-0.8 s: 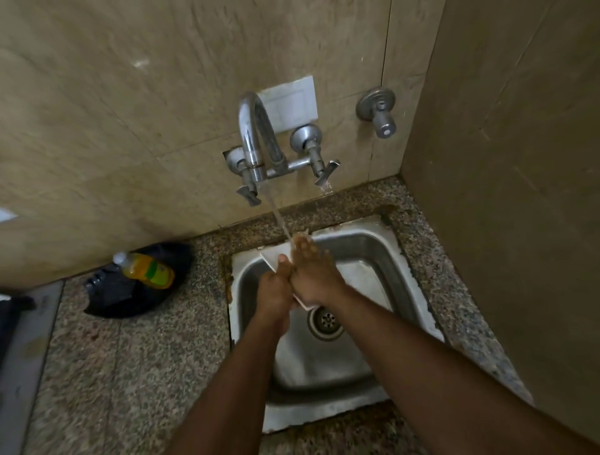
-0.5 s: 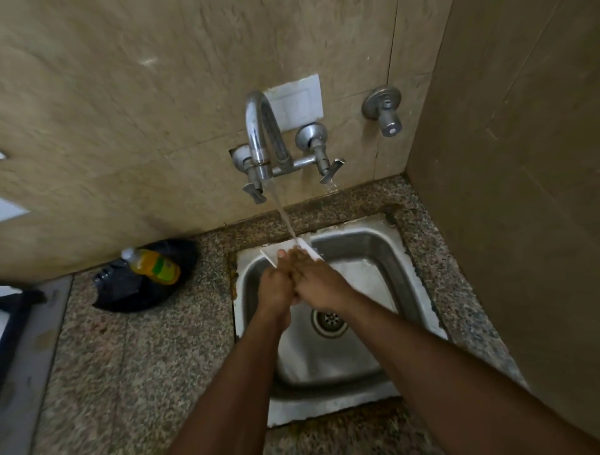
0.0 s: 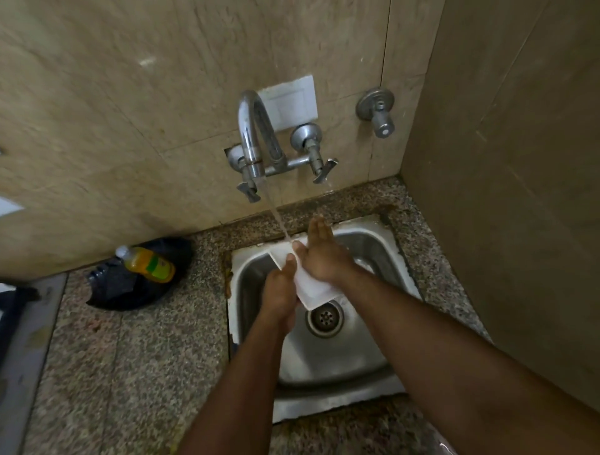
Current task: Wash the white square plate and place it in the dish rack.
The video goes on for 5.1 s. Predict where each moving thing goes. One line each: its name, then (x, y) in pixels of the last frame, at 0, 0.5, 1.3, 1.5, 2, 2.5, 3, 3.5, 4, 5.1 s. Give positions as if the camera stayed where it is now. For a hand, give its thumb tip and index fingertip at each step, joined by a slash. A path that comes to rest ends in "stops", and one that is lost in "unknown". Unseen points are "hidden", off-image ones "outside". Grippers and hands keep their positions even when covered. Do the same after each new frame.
white square plate: (306, 276) (318, 245) (312, 239) (305, 266) (307, 243) (299, 264) (291, 258) (293, 239) (298, 240) (297, 232)
left hand: (296, 258)/(307, 261) (332, 257)/(320, 229) (312, 237)/(291, 215) (287, 222)/(284, 244) (304, 269)/(297, 240) (285, 264)/(288, 262) (275, 265)/(276, 250) (265, 222)/(299, 240) (281, 236)/(285, 227) (266, 255)/(269, 238)
right hand: (294, 241)/(315, 221) (329, 230)/(325, 230) (316, 226)/(316, 225) (309, 245)/(306, 241) (312, 220)/(314, 216) (322, 229)/(321, 249) (303, 233)/(303, 239) (309, 239)/(299, 210) (315, 237)/(313, 216) (321, 225)/(323, 201)

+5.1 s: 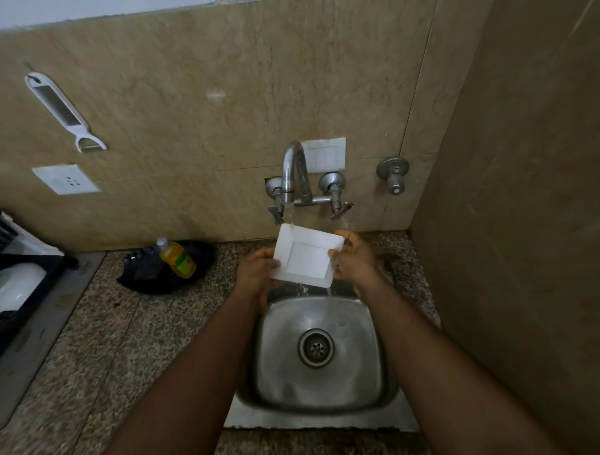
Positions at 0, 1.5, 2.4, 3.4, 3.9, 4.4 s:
white square plate: (307, 255) (283, 265) (291, 220) (286, 279) (169, 307) outside
left hand: (278, 267)/(284, 254) (260, 266)/(261, 246) (264, 236)/(261, 220) (253, 284)/(257, 279) (144, 335)/(151, 335) outside
right hand: (329, 254)/(334, 235) (322, 249)/(331, 209) (319, 200)/(319, 195) (303, 259)/(308, 254) (201, 303)/(198, 298) outside

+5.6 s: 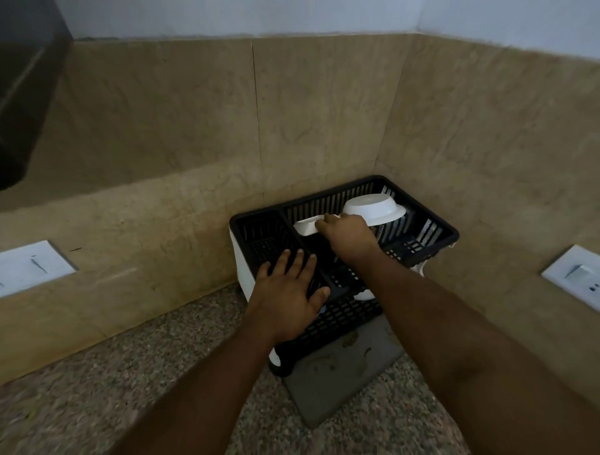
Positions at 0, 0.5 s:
right hand: (340, 249)/(332, 238) (343, 253)/(331, 224)

